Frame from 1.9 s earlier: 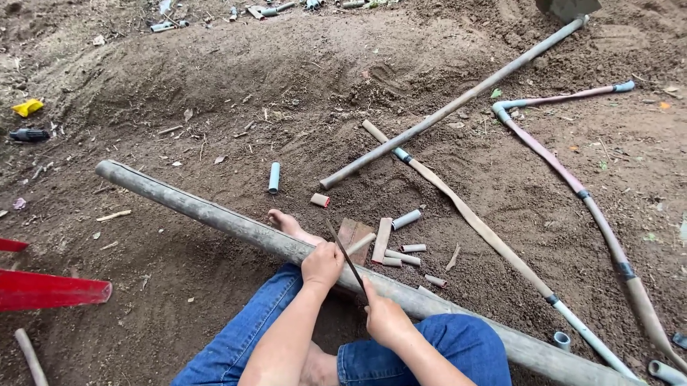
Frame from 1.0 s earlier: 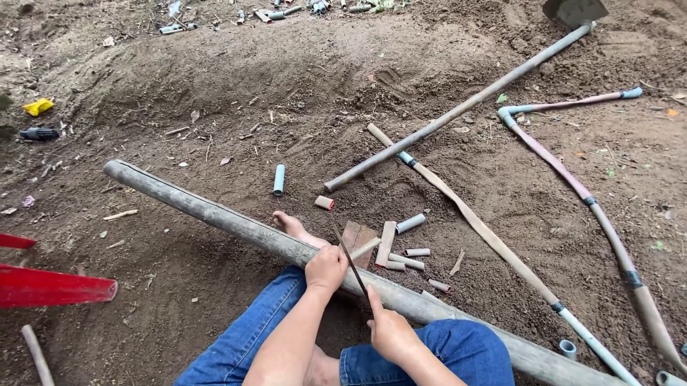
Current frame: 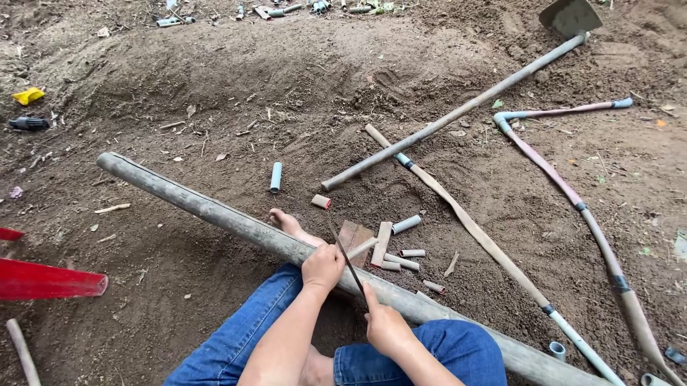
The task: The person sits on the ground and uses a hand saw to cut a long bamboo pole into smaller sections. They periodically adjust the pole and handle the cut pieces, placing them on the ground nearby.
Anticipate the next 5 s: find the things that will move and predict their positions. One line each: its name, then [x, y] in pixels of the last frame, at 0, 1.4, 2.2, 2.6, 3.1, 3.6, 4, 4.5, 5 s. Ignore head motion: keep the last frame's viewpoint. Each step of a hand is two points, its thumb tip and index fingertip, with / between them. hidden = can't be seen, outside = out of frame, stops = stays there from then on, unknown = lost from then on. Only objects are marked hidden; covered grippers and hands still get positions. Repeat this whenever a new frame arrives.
right hand: [371, 319]/[370, 285] [370, 307]/[367, 273] [365, 307]/[363, 273] [362, 298]/[359, 266] [367, 308]/[364, 276] [365, 305]/[364, 273] [369, 316]/[369, 282] stops

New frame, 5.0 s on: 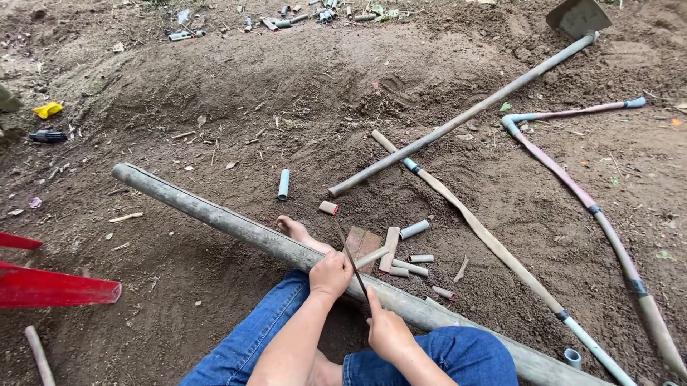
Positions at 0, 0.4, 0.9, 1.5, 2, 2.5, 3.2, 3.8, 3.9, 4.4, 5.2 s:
right hand: [373, 324]/[375, 287] [373, 323]/[374, 285] [371, 313]/[370, 280] [371, 320]/[374, 284] [372, 318]/[373, 282] [371, 312]/[369, 278] [373, 322]/[375, 287] [375, 325]/[376, 288] [373, 323]/[376, 288] [374, 325]/[375, 291] [390, 339]/[390, 306]

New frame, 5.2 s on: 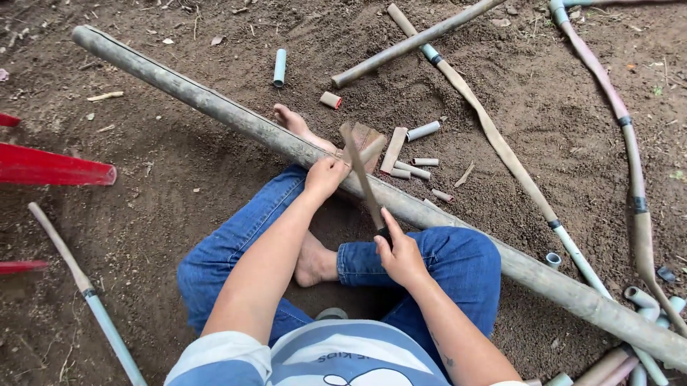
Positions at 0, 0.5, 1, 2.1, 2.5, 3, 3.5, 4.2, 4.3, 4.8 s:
long narrow saw blade with dark handle: [365, 182] [374, 184] [406, 172] [399, 179] [355, 160] [354, 165] [349, 154] [357, 161] stops
short flattened tan tube piece: [362, 157] [352, 167] [351, 172] [354, 182] [358, 166] [366, 169] [369, 169] stops
left hand: [342, 161]/[339, 173] [344, 181]/[341, 185] [344, 194]/[343, 186] [335, 193]/[336, 188] [334, 164]/[330, 175] [346, 163]/[340, 168] [348, 164]/[343, 171] [357, 169]/[345, 169] [354, 172]/[347, 170] [358, 172]/[352, 168]
right hand: [380, 238]/[384, 209] [378, 248]/[386, 216] [403, 239]/[419, 207] [400, 236]/[406, 208] [377, 207]/[373, 178] [379, 217]/[373, 192] [370, 203]/[363, 176] [373, 216]/[372, 188] [372, 217]/[371, 187] [376, 214]/[376, 186]

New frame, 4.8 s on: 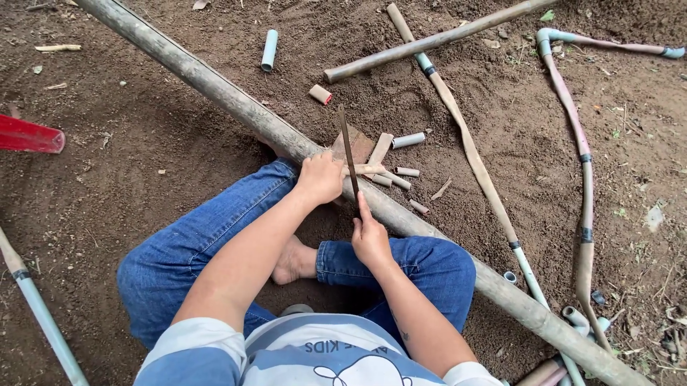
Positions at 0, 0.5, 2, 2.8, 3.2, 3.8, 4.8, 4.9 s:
long narrow saw blade with dark handle: [350, 161] [349, 163] [343, 172] [339, 179] stops
short flattened tan tube piece: [357, 169] [358, 168] [351, 164] [345, 172] [345, 170] [340, 172] [345, 165] [345, 167]
left hand: [342, 175]/[335, 169] [341, 182]/[335, 168] [333, 158]/[323, 162] [325, 166]/[316, 169] stops
right hand: [358, 221]/[361, 192] [356, 223]/[359, 193] [356, 218]/[353, 191] [353, 230]/[350, 200] [354, 234]/[351, 203] [346, 224]/[342, 194] [353, 226]/[348, 200] [354, 229]/[350, 202]

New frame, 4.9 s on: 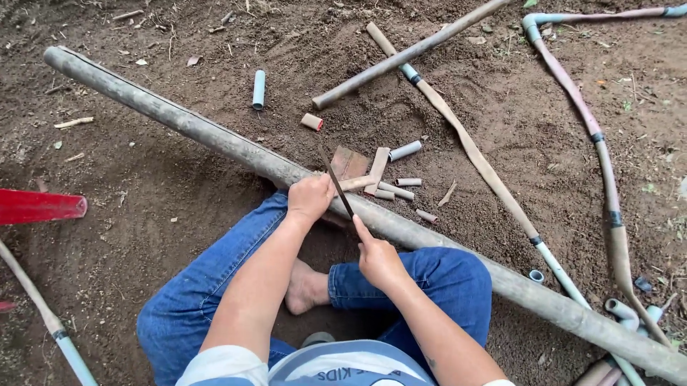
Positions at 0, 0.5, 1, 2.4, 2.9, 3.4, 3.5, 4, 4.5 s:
left hand: [330, 182]/[322, 187] [327, 181]/[320, 186] [328, 181]/[320, 186] [330, 184]/[323, 189] [329, 185]/[322, 190] [331, 185]/[323, 191] [332, 186]/[324, 192] [331, 185]/[324, 191] [327, 203]/[323, 190]

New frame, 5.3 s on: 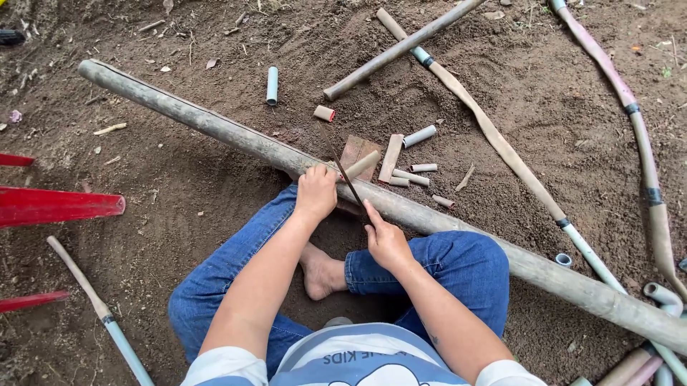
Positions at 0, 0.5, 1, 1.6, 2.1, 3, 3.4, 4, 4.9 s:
long narrow saw blade with dark handle: [350, 184] [365, 183] [367, 182] [357, 190] [356, 191] [354, 197] [355, 200] [364, 188] [350, 187]
short flattened tan tube piece: [355, 169] [371, 167] [381, 172] [356, 170] [356, 168] [351, 174] [352, 170] stops
left hand: [333, 183]/[330, 179] [351, 176]/[346, 171] [357, 177]/[353, 170] [337, 178]/[335, 175] [338, 179]/[336, 175] [339, 183]/[338, 179] [340, 192]/[328, 170] [340, 186]/[334, 182] [337, 182]/[333, 184]
right hand: [371, 228]/[367, 200] [383, 242]/[380, 209] [389, 239]/[385, 206] [381, 241]/[374, 208] [380, 241]/[371, 208] [378, 250]/[370, 216] [385, 252]/[379, 223] [388, 245]/[386, 216] [380, 236]/[369, 210]

